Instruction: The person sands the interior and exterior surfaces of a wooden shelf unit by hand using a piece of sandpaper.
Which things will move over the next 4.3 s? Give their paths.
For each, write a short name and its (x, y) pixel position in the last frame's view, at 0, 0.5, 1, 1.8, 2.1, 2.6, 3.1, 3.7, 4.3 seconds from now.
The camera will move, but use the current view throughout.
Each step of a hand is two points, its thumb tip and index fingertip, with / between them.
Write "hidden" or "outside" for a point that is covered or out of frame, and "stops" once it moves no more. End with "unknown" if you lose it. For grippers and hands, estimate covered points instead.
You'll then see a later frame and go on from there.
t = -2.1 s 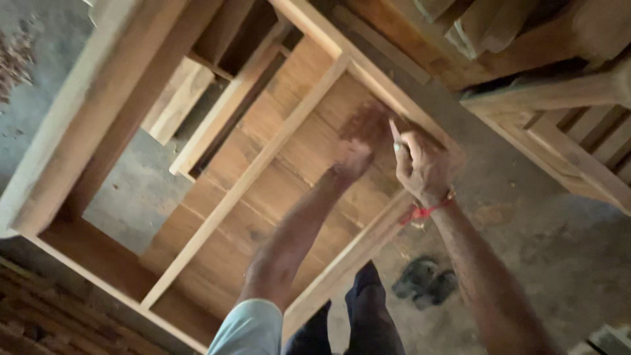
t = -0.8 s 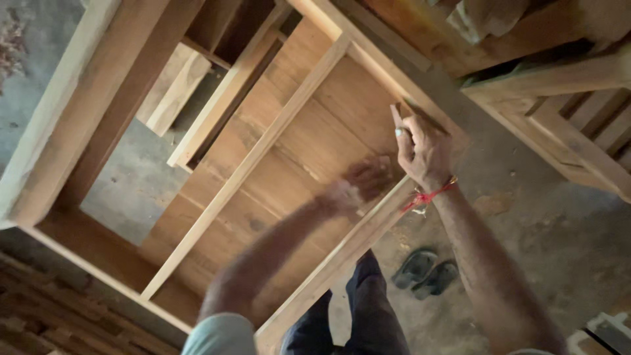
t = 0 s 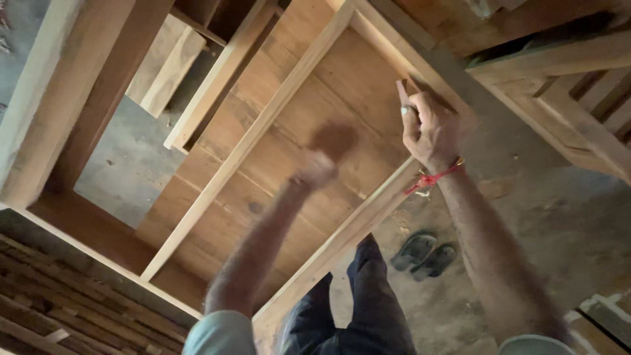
folded reddish sandpaper piece: (402, 93) (407, 91) (404, 99) (415, 92) (406, 85) (415, 91) (416, 87) (424, 85) (428, 78)
small reddish-brown sandpaper piece: (334, 140) (306, 157) (342, 202) (357, 180) (259, 166) (293, 206) (290, 237) (266, 229) (251, 171)
left hand: (349, 166)/(358, 141) (325, 180)/(329, 158) (337, 208)/(346, 190) (343, 200)/(356, 184) (292, 189)/(299, 171) (295, 204)/(303, 186) (285, 217)/(294, 200) (283, 221)/(292, 203) (275, 191)/(282, 171)
right hand: (404, 106)/(409, 107) (407, 109)/(411, 109) (408, 110)/(413, 111) (415, 108)/(420, 110) (409, 103)/(416, 105) (416, 103)/(423, 109) (424, 105)/(429, 109) (436, 107)/(435, 107) (435, 98)/(438, 104)

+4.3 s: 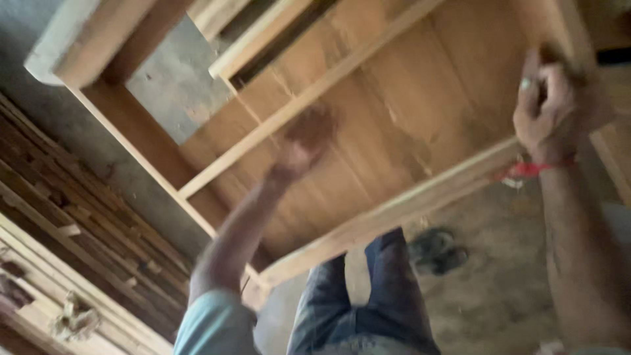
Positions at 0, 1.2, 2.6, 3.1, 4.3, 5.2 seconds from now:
folded reddish sandpaper piece: (531, 65) (528, 63) (531, 51) (387, 182) (267, 215) (356, 168)
small reddish-brown sandpaper piece: (313, 125) (371, 166) (392, 183) hidden (422, 144) (422, 144)
left hand: (331, 152)/(345, 132) (363, 146)/(382, 127) (364, 174)/(378, 162) (278, 262)/(284, 258) (281, 232)/(292, 230) (262, 263)/(275, 260)
right hand: (532, 88)/(533, 95) (528, 75)/(533, 85) (531, 67)/(537, 70) (397, 180)/(398, 179) (268, 218)/(261, 207) (361, 175)/(345, 176)

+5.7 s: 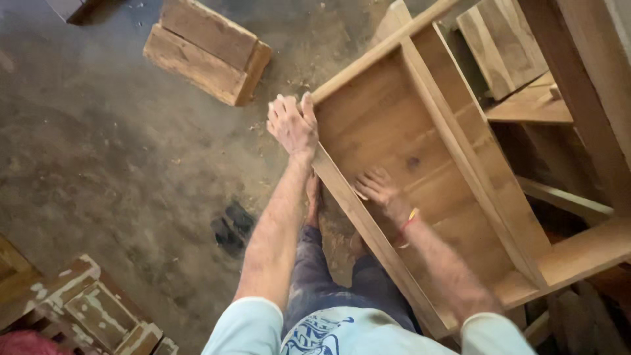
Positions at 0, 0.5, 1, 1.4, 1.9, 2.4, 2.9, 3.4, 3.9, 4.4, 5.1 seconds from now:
folded reddish sandpaper piece: (367, 188) (378, 177) (395, 110) (392, 92) (360, 108) (340, 139) (359, 129) (418, 124) (390, 180) (386, 193) (392, 212)
left hand: (306, 101)/(294, 105) (310, 97)/(300, 107) (309, 95)/(300, 108) (312, 94)/(303, 107) (317, 94)/(305, 104) (314, 87)/(303, 96) (312, 83)/(301, 96) (315, 84)/(307, 98) stops
right hand: (372, 184)/(364, 178) (388, 173)/(377, 169) (372, 152)/(362, 149) (376, 119)/(369, 113) (358, 128)/(355, 125) (352, 147)/(338, 140) (373, 142)/(365, 138) (410, 146)/(403, 143) (410, 176)/(398, 167) (401, 198)/(390, 191) (406, 217)/(395, 207)

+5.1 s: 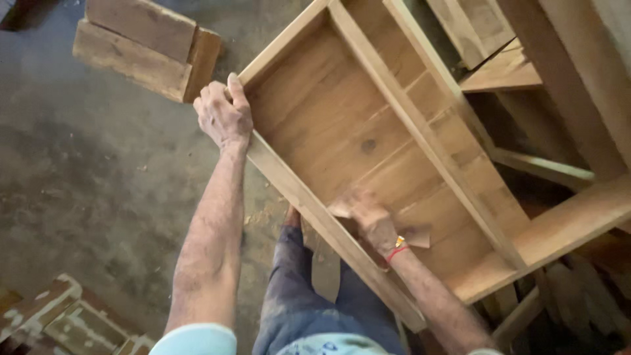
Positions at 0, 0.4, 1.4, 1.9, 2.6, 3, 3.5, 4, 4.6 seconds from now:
folded reddish sandpaper piece: (347, 204) (328, 185) (386, 151) (359, 201) (424, 216) (374, 254) (388, 246) (434, 200) (402, 215)
left hand: (232, 75)/(229, 94) (237, 74)/(233, 94) (236, 83)/(231, 100) (236, 85)/(233, 104) (237, 86)/(231, 105) (235, 87)/(230, 107) (229, 92)/(225, 110) (220, 89)/(217, 109) (222, 97)/(226, 111)
right hand: (362, 208)/(350, 198) (343, 179)/(335, 174) (382, 175)/(368, 169) (368, 211)/(353, 205) (417, 228)/(410, 213) (374, 264)/(364, 253) (394, 257)/(381, 241) (421, 221)/(411, 212) (400, 219)/(398, 208)

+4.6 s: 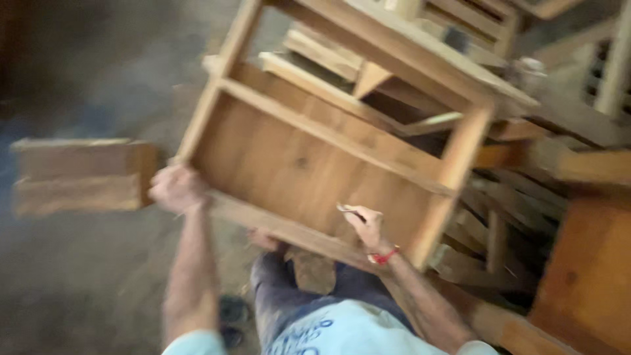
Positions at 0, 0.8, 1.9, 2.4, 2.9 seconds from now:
folded reddish sandpaper piece: (349, 210) (313, 180) (297, 169) (265, 175) (268, 126)
left hand: (176, 161)/(182, 171) (225, 305)/(223, 311) (129, 151)/(131, 148) (196, 95)/(179, 75) (155, 140)/(149, 140)
right hand: (348, 213)/(344, 205) (315, 182)/(308, 174) (300, 153)/(298, 156) (275, 160)/(272, 163) (271, 123)/(271, 121)

